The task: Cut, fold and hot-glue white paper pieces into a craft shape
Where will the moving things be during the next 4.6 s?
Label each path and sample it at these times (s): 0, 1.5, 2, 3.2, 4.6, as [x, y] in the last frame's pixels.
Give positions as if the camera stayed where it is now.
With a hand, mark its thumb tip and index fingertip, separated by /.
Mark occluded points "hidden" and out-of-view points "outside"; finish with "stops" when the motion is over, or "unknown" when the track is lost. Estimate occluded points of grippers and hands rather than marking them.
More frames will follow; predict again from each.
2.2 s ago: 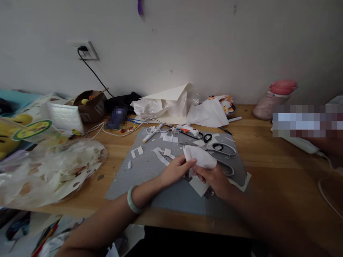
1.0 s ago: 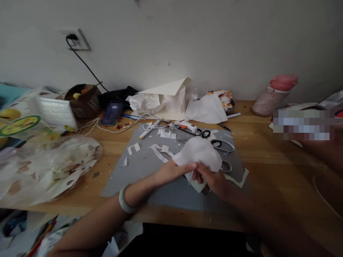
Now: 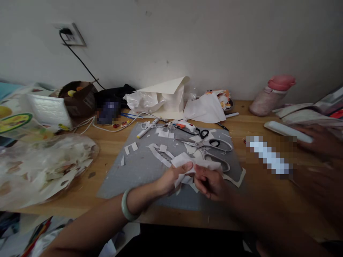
white tissue sheet: [192, 165] [193, 158] [193, 157] [187, 157] [190, 165]
left hand: [195, 163]/[199, 178] [192, 156]/[191, 171] [190, 155]/[188, 166] [186, 151]/[187, 162] [192, 160]/[189, 169]
right hand: [196, 164]/[202, 181] [189, 164]/[191, 174] [187, 167]/[190, 173] [194, 162]/[193, 169] [193, 169]/[191, 174]

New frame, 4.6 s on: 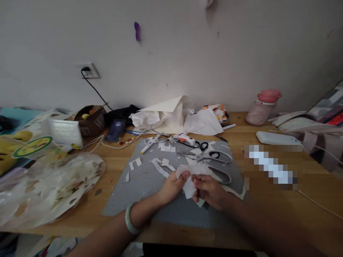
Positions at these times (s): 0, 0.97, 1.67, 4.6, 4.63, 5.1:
white tissue sheet: [190, 178] [186, 177] [177, 166] [177, 173] stops
left hand: [192, 172]/[191, 182] [189, 167]/[187, 175] [163, 151]/[164, 161] unknown
right hand: [193, 181]/[193, 186] [202, 168]/[205, 178] [197, 178]/[196, 180] [192, 171]/[196, 178] stops

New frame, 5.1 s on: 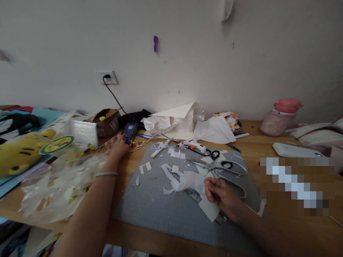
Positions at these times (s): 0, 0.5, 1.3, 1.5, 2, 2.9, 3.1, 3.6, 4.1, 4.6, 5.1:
white tissue sheet: [189, 182] [189, 182] [193, 187] [196, 181] [192, 186] [194, 184] [195, 184] [199, 178] stops
right hand: [205, 182]/[207, 188] [204, 182]/[205, 186] [202, 182]/[201, 184] [204, 180]/[203, 185] [199, 185]/[199, 192] [196, 184]/[197, 189] [195, 188]/[197, 193] [195, 188]/[198, 195] [200, 189]/[197, 190] [196, 187]/[194, 191] [200, 186]/[198, 192]

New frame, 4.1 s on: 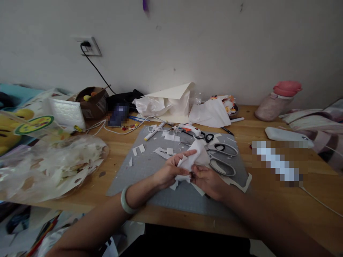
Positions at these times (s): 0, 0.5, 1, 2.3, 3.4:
white tissue sheet: [193, 158] [193, 158] [191, 158] [191, 159] [191, 170]
left hand: [190, 174]/[196, 152] [193, 176]/[196, 151] [189, 175]/[194, 149] [193, 175]/[194, 148] [191, 158]/[193, 168]

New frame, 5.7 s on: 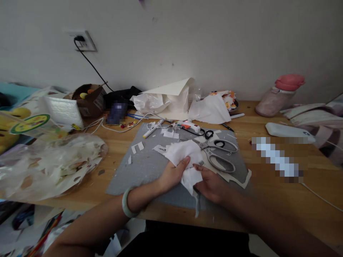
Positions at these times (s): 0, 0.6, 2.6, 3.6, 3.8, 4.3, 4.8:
right hand: [190, 175]/[192, 175] [212, 152]/[210, 158] [188, 164]/[189, 169] [191, 167]/[192, 163] [191, 164]/[191, 162] [194, 161]/[194, 164] [192, 161]/[192, 165]

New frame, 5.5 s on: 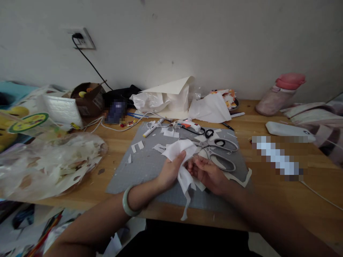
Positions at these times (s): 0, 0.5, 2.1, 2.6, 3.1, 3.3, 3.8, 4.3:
white tissue sheet: [183, 162] [185, 162] [169, 158] [174, 167] [164, 164] stops
small metal blade: hidden hidden [205, 147] [202, 152] [203, 161] [203, 160] [201, 163] [199, 159]
left hand: [186, 151]/[187, 158] [190, 154]/[189, 157] [173, 140]/[172, 154] [182, 152]/[174, 146] [197, 174]/[192, 163] [196, 173]/[192, 165] [192, 167]/[196, 167] [193, 164]/[195, 167]
right hand: [195, 160]/[194, 166] [194, 161]/[192, 165] [210, 148]/[209, 153] [203, 151]/[202, 152] [205, 153]/[206, 155] [204, 152]/[204, 153] [201, 156]/[202, 155] [200, 157]/[196, 155]

